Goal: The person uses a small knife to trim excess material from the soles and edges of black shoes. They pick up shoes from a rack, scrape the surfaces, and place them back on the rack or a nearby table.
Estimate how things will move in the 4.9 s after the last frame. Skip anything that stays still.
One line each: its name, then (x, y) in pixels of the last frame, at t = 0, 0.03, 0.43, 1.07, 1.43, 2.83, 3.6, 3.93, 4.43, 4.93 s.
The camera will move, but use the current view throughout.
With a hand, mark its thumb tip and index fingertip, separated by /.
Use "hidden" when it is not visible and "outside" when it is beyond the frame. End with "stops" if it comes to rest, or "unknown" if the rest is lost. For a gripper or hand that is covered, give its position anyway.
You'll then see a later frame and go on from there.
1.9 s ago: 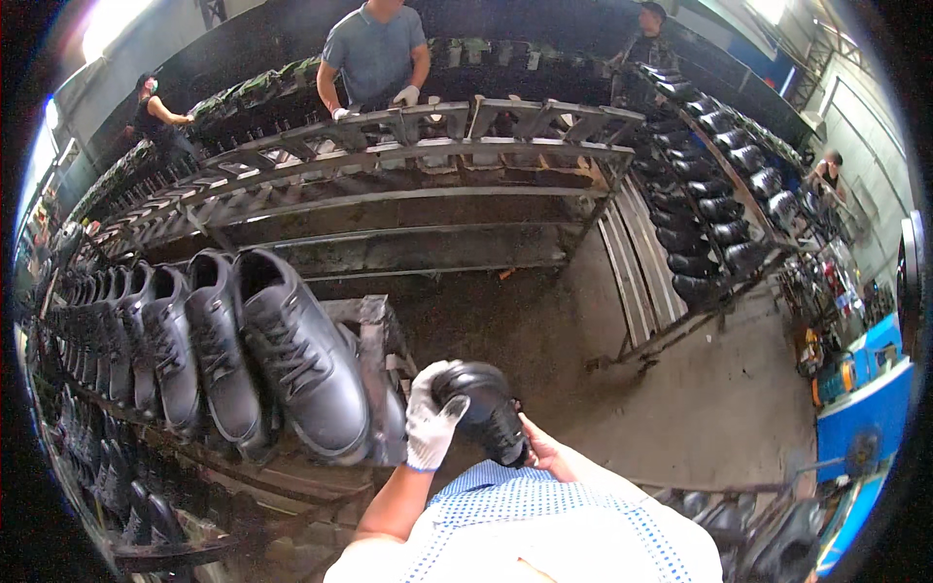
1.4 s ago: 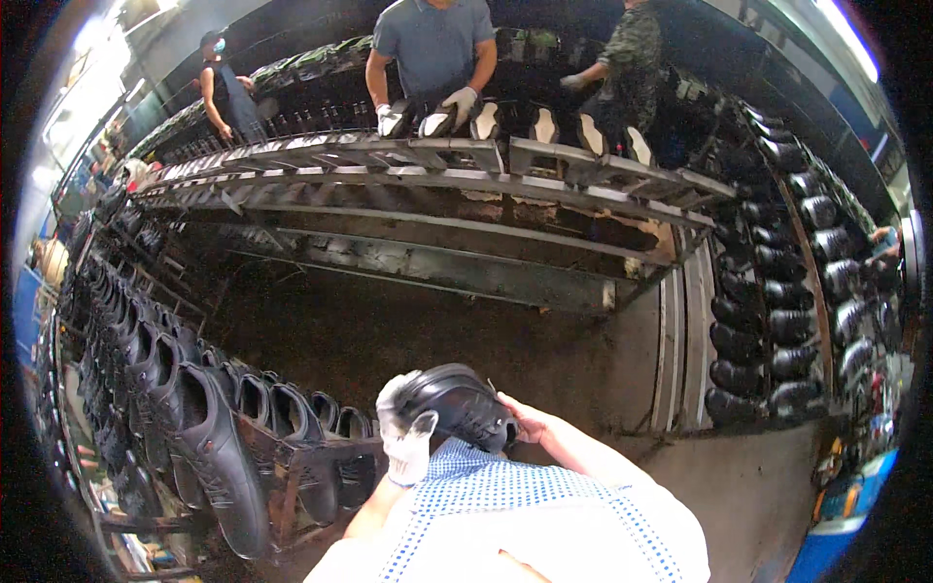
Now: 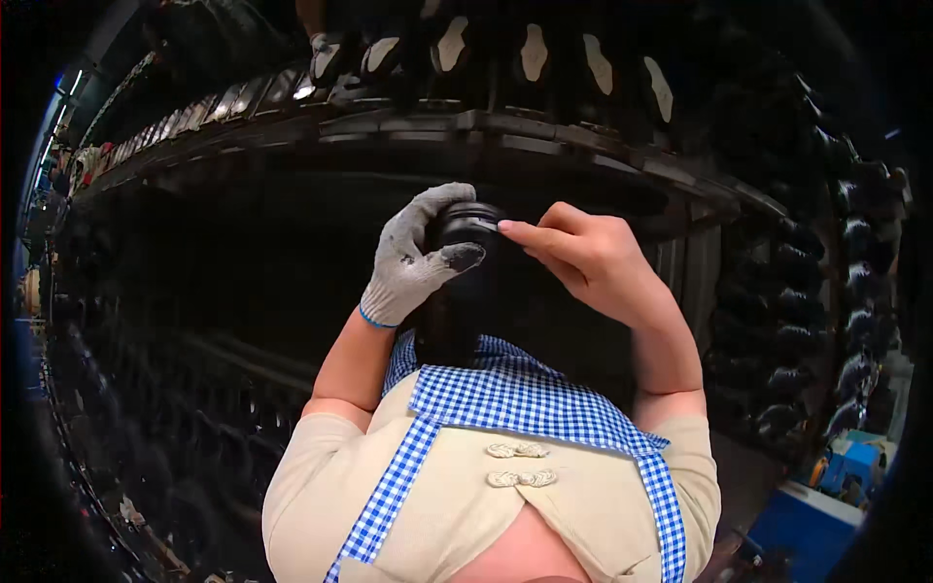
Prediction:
small knife: (493, 227) (491, 227) (482, 230) (478, 228) (491, 221) hidden (642, 546) (657, 561) outside hidden
black leather shoe: (459, 270) (457, 270) (452, 279) (449, 277) (462, 278) (564, 309) (619, 464) (637, 496) (605, 552) hidden
left hand: (477, 261)/(464, 198) (476, 260)/(463, 198) (471, 260)/(461, 201) (477, 260)/(471, 205) (485, 256)/(484, 196) (610, 215)/(620, 227) (613, 383)/(594, 401) (648, 445)/(655, 445) (587, 560)/(596, 573) outside
right hand: (531, 261)/(501, 237) (532, 258)/(502, 235) (526, 249)/(497, 230) (524, 251)/(492, 230) (538, 251)/(509, 230) (565, 427)/(637, 401) (635, 529)/(640, 520) (626, 526)/(659, 550) (568, 556)/outside outside

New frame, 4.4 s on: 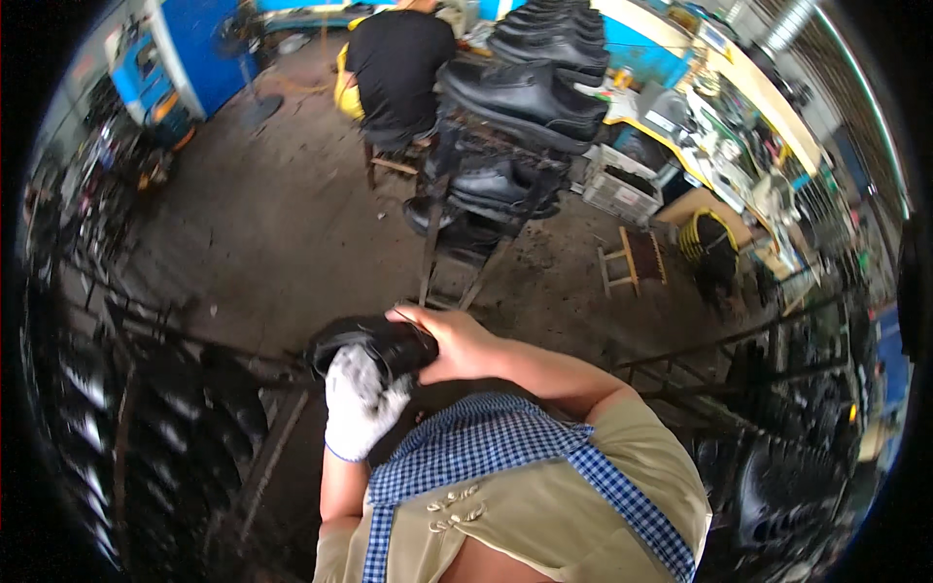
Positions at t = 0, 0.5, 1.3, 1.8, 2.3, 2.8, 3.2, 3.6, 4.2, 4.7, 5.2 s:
small knife: (408, 316) hidden hidden (608, 144) (608, 163) (607, 176) (607, 185) (573, 194) (553, 191) (580, 211) hidden
black leather shoe: (372, 350) (675, 101) (528, 78) (528, 78) (528, 78) (528, 78) (528, 78) (528, 78) (528, 78) (528, 78) hidden
black leather shoe: (522, 105) (522, 105) (522, 114) (519, 124) (484, 208) (527, 135) (539, 109) (539, 109) (539, 109) (539, 109) hidden
left hand: (398, 380)/(391, 352) (402, 289)/(400, 273) (450, 83)/(421, 63) (411, 108)/(402, 101) (441, 195)/(397, 148) (456, 129)/(422, 94) (504, 246)/(509, 241) (496, 288)/(491, 279) (564, 234)/(557, 236) (600, 192)/(600, 190) (611, 111)/(615, 103)
right hand: (415, 374)/(392, 307) (664, 189)/(685, 174) (554, 172)/(574, 132) (553, 170)/(590, 113) (531, 274)/(551, 212) (579, 204)/(594, 176) (590, 186)/(582, 183) (563, 202)/(554, 194) (547, 201)/(539, 194) (581, 205)/(575, 208) (631, 162)/(625, 167)

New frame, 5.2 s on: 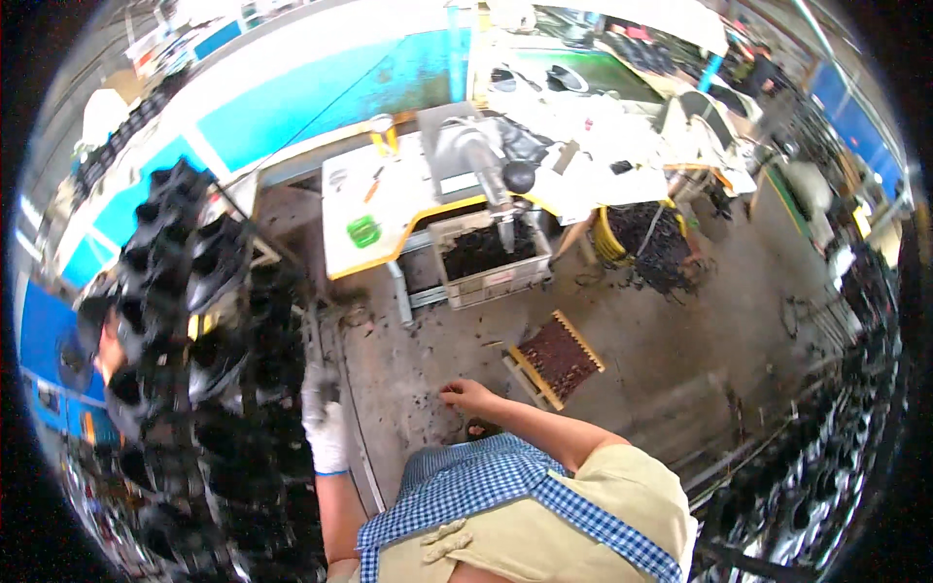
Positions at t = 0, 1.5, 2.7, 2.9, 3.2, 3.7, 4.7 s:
black leather shoe: hidden (217, 245) (289, 191) (324, 178) (322, 172) (329, 179) (326, 192)
left hand: (332, 394)/(325, 373) (214, 257)/(193, 247) (262, 208)/(259, 204) (276, 183)/(308, 174) (316, 181)/(320, 173) (324, 187)/(326, 174) (277, 177)/(258, 172)
right hand: (437, 398)/(436, 397) (369, 270)/(372, 278) (335, 201)/(335, 167) (339, 186)/(339, 158) (347, 170)/(340, 144) (347, 145)/(343, 142) (404, 184)/(375, 205)

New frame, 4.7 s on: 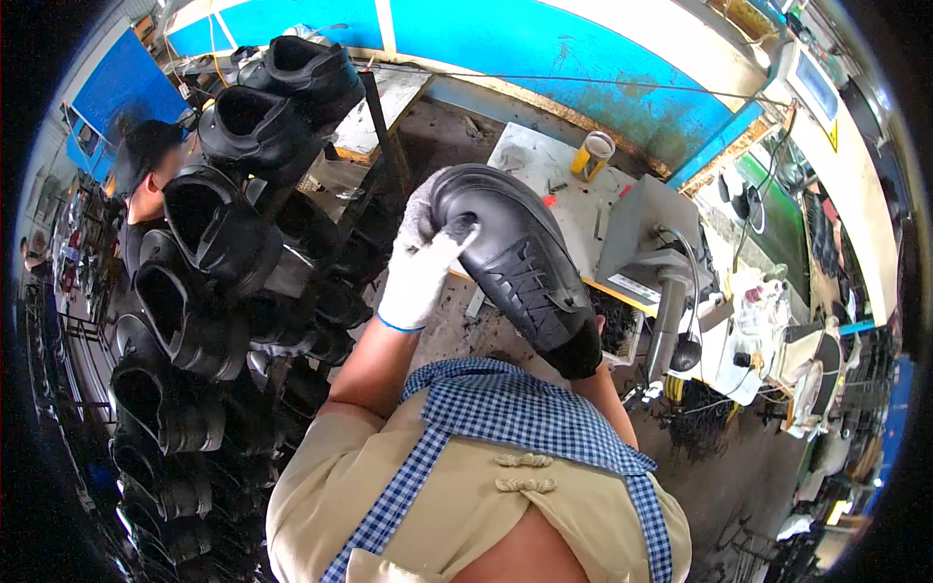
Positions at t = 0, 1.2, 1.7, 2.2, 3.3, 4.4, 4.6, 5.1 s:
small knife: hidden (538, 334) (549, 297) (577, 300) hidden (603, 191) (579, 233) (586, 248)
black leather shoe: (518, 265) (514, 317) (479, 269) (475, 252) (361, 172) (351, 170) stops
black leather shoe: (306, 226) (306, 226) (306, 226) (306, 226) (320, 215) (481, 258) (483, 259) (499, 214)
left hand: (475, 227)/(446, 173) (542, 323)/(564, 274) (454, 228)/(453, 175) (382, 190)/(394, 176) (355, 239)/(340, 219) (454, 263)/(463, 239) (468, 281)/(470, 264) (499, 328)/(501, 285)
right hand: (598, 304)/(548, 283) (576, 316)/(587, 301) (553, 323)/(563, 308) (533, 329)/(545, 271) (378, 217)/(393, 188) (573, 208)/(561, 208) (558, 248)/(538, 221) (561, 269)/(511, 263)

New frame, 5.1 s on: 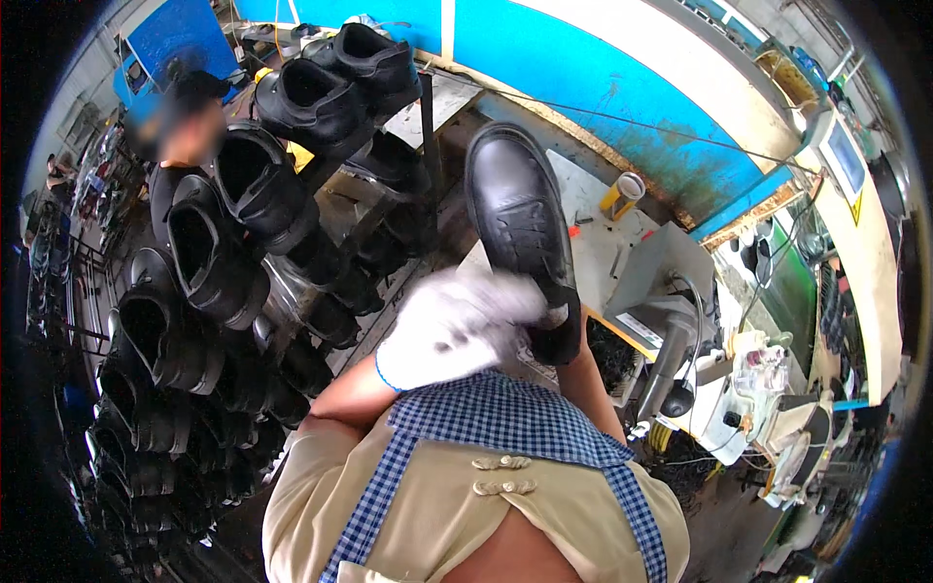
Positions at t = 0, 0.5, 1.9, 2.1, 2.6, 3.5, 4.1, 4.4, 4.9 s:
small knife: (598, 277) (601, 292) (525, 372) (522, 369) (563, 296) hidden hidden (407, 214) hidden
black leather shoe: (522, 233) (471, 315) (532, 358) (525, 355) (491, 272) (468, 257) (390, 223) (359, 200) (359, 201)
black leather shoe: (313, 255) (313, 255) (313, 255) (313, 255) (313, 255) (313, 255) (313, 267) (305, 256) (411, 290)
left hand: (505, 334)/(514, 294) (486, 292)/(490, 223) (536, 359)/(566, 311) (532, 358)/(561, 312) (415, 224)/(432, 173) (367, 235)/(366, 217) (330, 287)/(302, 254) (328, 271)/(312, 252) (395, 315)/(399, 284)
right hand: (571, 295)/(525, 282) (554, 294)/(553, 279) (568, 349)/(580, 342) (562, 346)/(572, 340) (567, 329)/(585, 291) (538, 313)/(529, 281) (436, 275)/(451, 225) (381, 235)/(400, 201) (441, 344)/(451, 246)

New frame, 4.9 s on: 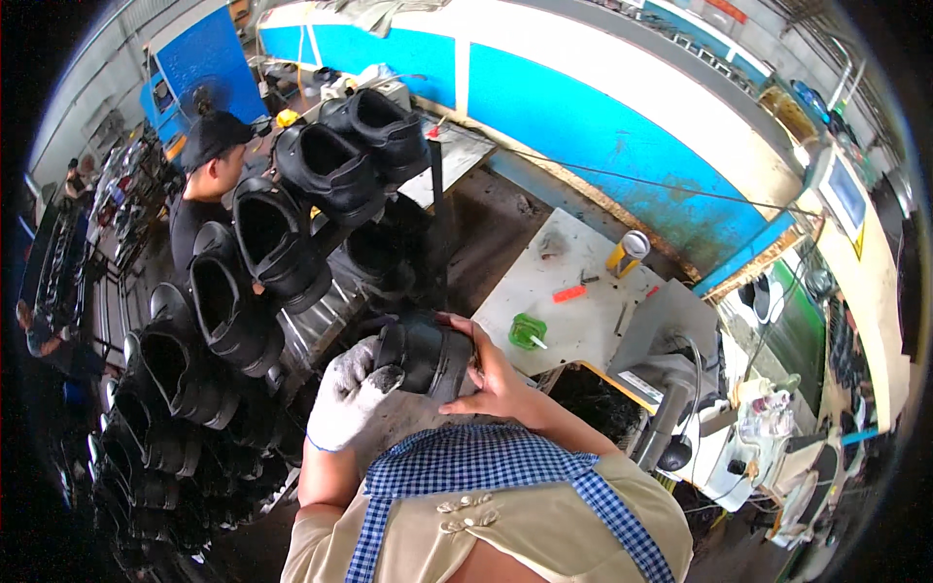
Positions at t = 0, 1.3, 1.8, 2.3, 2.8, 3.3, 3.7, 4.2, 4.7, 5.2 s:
small knife: hidden hidden hidden hidden (489, 332) (471, 355) (493, 357) (497, 356) (496, 356) (517, 326)
black leather shoe: (415, 354) (550, 310) (513, 343) (498, 358) (414, 386) (434, 397) (450, 397) (454, 397) (456, 396) (467, 396)
left hand: (399, 377)/(405, 347) (443, 307)/(470, 306) (441, 332)/(431, 274) (480, 347)/(450, 290) (433, 371)/(421, 314) (450, 383)/(438, 324) (468, 384)/(459, 325) (473, 384)/(463, 325) (475, 383)/(462, 325) (479, 379)/(464, 326)
right hand: (442, 403)/(456, 312) (639, 326)/(618, 308) (619, 361)/(584, 346) (529, 385)/(510, 376) (501, 355)/(491, 333) (518, 372)/(489, 357) (540, 369)/(514, 359) (545, 370)/(520, 358) (545, 368)/(522, 358) (544, 341)/(530, 322)

